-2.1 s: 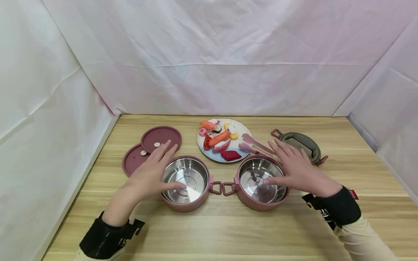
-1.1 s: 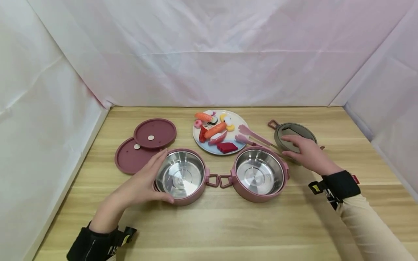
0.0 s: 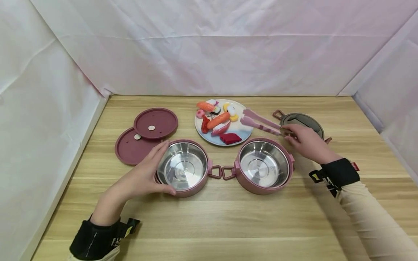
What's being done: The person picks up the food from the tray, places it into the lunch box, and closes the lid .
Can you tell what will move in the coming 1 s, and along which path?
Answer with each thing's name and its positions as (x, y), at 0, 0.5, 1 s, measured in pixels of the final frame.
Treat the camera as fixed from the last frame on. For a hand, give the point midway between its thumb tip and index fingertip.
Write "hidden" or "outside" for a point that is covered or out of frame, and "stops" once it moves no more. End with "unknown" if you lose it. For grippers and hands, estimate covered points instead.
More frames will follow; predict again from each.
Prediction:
pink tongs: (263, 124) (257, 111) (250, 110)
right hand: (285, 133) (282, 117) (270, 107)

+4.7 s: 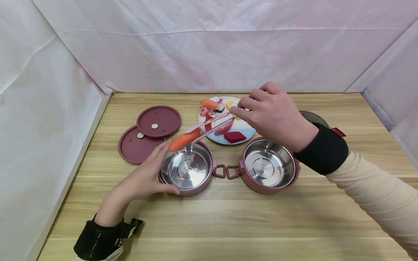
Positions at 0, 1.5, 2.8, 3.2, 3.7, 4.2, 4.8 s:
pink tongs: (213, 124) (196, 144) (199, 143) (201, 139) (215, 122) (226, 118) (238, 120)
orange toy sausage: (184, 140) (178, 162) stops
right hand: (240, 110) (214, 127) (215, 127) (222, 125) (240, 112) (253, 110) (262, 114)

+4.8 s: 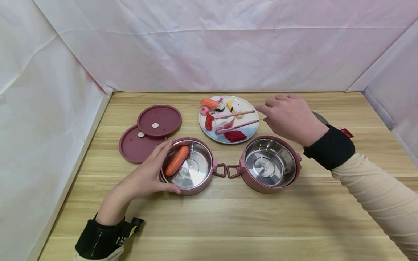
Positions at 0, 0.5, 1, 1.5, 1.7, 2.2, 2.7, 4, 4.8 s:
pink tongs: (239, 120) (240, 120) (242, 120) (242, 120) (242, 120) (241, 119) (238, 116) (207, 138) (202, 155)
pinkish-red and white toy sushi: (225, 125) (225, 125) (225, 124) (225, 124) (225, 124) (224, 122) (220, 119) (186, 145) (184, 164)
right hand: (263, 113) (264, 116) (264, 119) (265, 121) (265, 121) (266, 119) (263, 116) (241, 129) (230, 144)

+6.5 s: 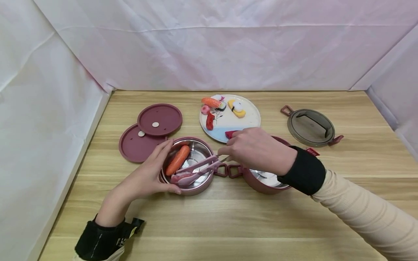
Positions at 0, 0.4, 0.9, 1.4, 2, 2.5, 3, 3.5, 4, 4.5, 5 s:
pink tongs: (201, 167) (201, 166) (218, 151) (238, 144) (258, 140) (265, 141) (267, 140) (267, 140) (266, 129) (266, 107) (261, 105)
right hand: (228, 159) (226, 159) (248, 146) (268, 143) (287, 144) (295, 147) (295, 147) (295, 146) (295, 135) (289, 111) (281, 111)

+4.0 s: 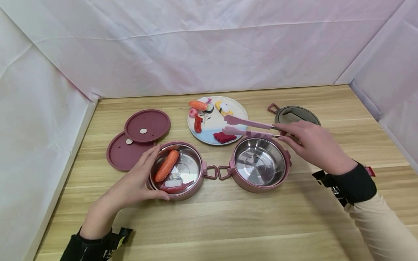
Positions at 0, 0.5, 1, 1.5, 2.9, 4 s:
pink tongs: (251, 128) (250, 107) (246, 106) (245, 108) (245, 107) (235, 105)
right hand: (279, 133) (273, 110) (265, 110) (264, 112) (265, 115) (258, 111)

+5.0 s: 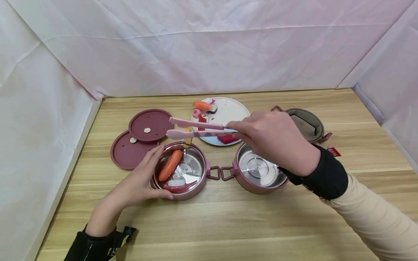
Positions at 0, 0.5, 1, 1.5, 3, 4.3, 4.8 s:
pink tongs: (202, 129) (195, 147) (197, 150) (206, 156) (232, 133) (267, 136) (269, 135)
yellow toy egg sushi: (188, 136) (185, 152) (186, 156) (190, 162) (190, 171) stops
right hand: (233, 132) (223, 148) (224, 154) (233, 158) (259, 141) (288, 147) (291, 150)

